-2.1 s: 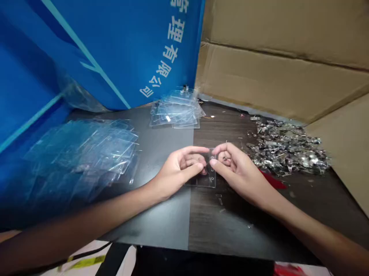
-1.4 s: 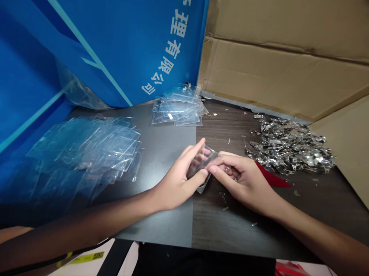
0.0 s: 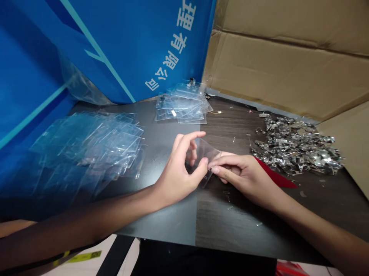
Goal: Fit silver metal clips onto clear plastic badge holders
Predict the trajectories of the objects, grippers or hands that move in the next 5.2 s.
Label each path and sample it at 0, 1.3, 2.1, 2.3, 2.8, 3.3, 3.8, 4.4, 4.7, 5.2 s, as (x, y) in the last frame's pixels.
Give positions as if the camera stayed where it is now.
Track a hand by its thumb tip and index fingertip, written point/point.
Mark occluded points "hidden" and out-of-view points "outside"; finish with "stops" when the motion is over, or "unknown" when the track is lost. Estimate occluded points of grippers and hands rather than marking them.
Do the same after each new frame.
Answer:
clear plastic badge holder: (203, 159) (203, 155) (205, 157) (205, 159) (206, 161) (203, 154) (198, 66) hidden hidden hidden
silver metal clip: (212, 169) (222, 167) (230, 170) (233, 173) (233, 172) (222, 163) (211, 76) hidden hidden hidden
left hand: (204, 159)/(206, 135) (210, 163)/(201, 131) (213, 166)/(204, 135) (215, 169)/(206, 138) (216, 169)/(208, 140) (214, 161)/(200, 130) (193, 66)/(206, 52) (145, 132)/(145, 118) (137, 142)/(140, 129) (130, 124)/(137, 126)
right hand: (209, 170)/(209, 177) (213, 171)/(207, 170) (218, 171)/(211, 161) (218, 171)/(209, 159) (221, 169)/(219, 164) (216, 166)/(211, 162) (237, 138)/(233, 136) (264, 133)/(270, 126) (266, 135)/(269, 135) (270, 130)/(267, 134)

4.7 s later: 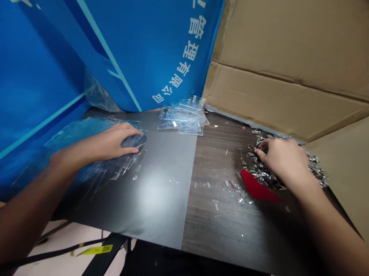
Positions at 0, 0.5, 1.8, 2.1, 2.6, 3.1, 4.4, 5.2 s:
clear plastic badge holder: hidden (137, 136) (183, 164) (181, 164) (186, 166) (193, 172) (192, 171) (188, 167)
silver metal clip: hidden hidden (209, 162) (218, 164) (217, 164) (209, 169) (206, 181) (199, 171)
left hand: (139, 147)/(144, 135) (136, 130)/(142, 133) (191, 154)/(193, 139) (194, 159)/(195, 145) (194, 161)/(192, 147) (199, 167)/(193, 153) (198, 173)/(196, 150) (191, 164)/(195, 148)
right hand: (258, 150)/(260, 151) (261, 146)/(259, 150) (209, 165)/(207, 154) (208, 172)/(209, 160) (221, 163)/(219, 170) (209, 168)/(211, 178) (198, 182)/(198, 193) (202, 173)/(198, 177)

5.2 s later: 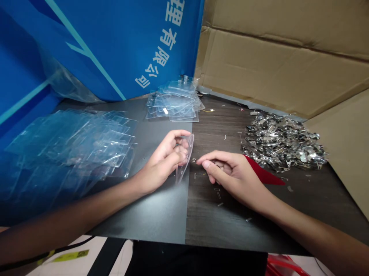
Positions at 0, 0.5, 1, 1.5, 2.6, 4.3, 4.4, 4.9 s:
clear plastic badge holder: (184, 158) (189, 160) (190, 161) (186, 159) (191, 160) hidden (187, 83) (189, 82)
silver metal clip: (197, 161) (201, 163) (204, 163) (207, 165) (214, 168) hidden hidden hidden
left hand: (187, 155)/(189, 136) (195, 153)/(198, 139) (197, 158)/(195, 141) (198, 162)/(190, 138) (202, 166)/(193, 138) unknown
right hand: (201, 164)/(196, 168) (203, 166)/(199, 166) (206, 165)/(196, 165) (198, 173)/(201, 164) (206, 170)/(219, 173) (222, 148)/(220, 152) (219, 152)/(219, 152) (223, 164)/(217, 159)

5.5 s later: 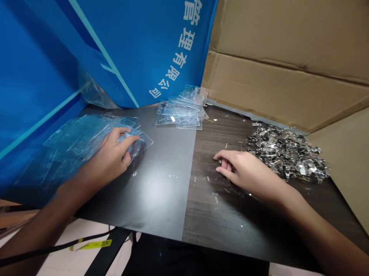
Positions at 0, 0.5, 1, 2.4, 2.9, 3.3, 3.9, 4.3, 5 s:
clear plastic badge holder: (137, 143) (146, 135) (140, 135) (194, 163) (198, 163) (197, 160) (198, 154) (198, 154) (199, 157)
silver metal clip: hidden (220, 160) (219, 160) (206, 168) (203, 168) (204, 171) (207, 169) stops
left hand: (131, 150)/(139, 140) (148, 141)/(150, 135) (138, 134)/(149, 123) (197, 161)/(207, 135) (200, 162)/(208, 139) (202, 167)/(205, 137) (201, 167)/(205, 139) (202, 167)/(205, 139) (203, 167)/(204, 136)
right hand: (220, 168)/(214, 163) (217, 165)/(213, 161) (217, 165)/(213, 161) (201, 169)/(199, 180) (199, 169)/(205, 185) (203, 172)/(205, 186) (202, 171)/(203, 184) (201, 174)/(198, 181) (205, 169)/(205, 182)

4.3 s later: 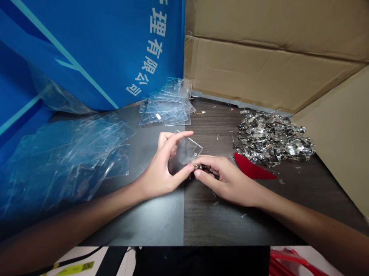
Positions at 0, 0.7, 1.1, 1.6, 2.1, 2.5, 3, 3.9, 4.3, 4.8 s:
clear plastic badge holder: (188, 152) (190, 155) (171, 111) (180, 87) stops
clear plastic badge holder: hidden hidden hidden hidden hidden (116, 133) (125, 140) (161, 158) (176, 161) (177, 165)
silver metal clip: hidden hidden hidden hidden hidden hidden hidden (232, 118) (206, 146) (211, 157)
left hand: (195, 165)/(194, 134) (195, 165)/(192, 131) (174, 112)/(173, 110) (184, 94)/(182, 85) (131, 128)/(115, 121) (117, 136)/(116, 130) (125, 139)/(128, 129) (167, 154)/(186, 150) (181, 161)/(181, 143) (185, 164)/(186, 148)
right hand: (194, 173)/(193, 181) (198, 167)/(200, 180) (204, 149)/(201, 137) (212, 141)/(207, 139) (249, 117)/(246, 114) (249, 122)/(243, 122) (247, 125)/(246, 126) (237, 118)/(238, 121) (201, 146)/(204, 148) (193, 161)/(195, 163)

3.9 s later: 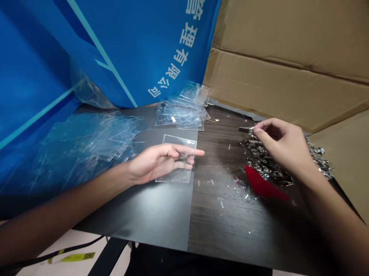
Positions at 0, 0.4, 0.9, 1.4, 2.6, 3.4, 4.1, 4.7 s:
clear plastic badge holder: (176, 159) (190, 164) (190, 169) (188, 166) (196, 172) (193, 170) (195, 167) (194, 166)
silver metal clip: (248, 130) (221, 154) (226, 165) (216, 159) (203, 179) (211, 181) (208, 177) (209, 176)
left hand: (183, 156)/(201, 155) (195, 165)/(195, 147) (198, 168)/(200, 153) (190, 161)/(200, 137) (201, 172)/(199, 154) (200, 168)/(197, 152) (204, 172)/(201, 150) (203, 173)/(197, 149)
right hand: (254, 130)/(254, 133) (217, 153)/(218, 156) (208, 166)/(209, 169) (218, 165)/(206, 175) (198, 187)/(204, 176) (202, 181)/(201, 188) (201, 189)/(200, 186) (203, 182)/(199, 185)

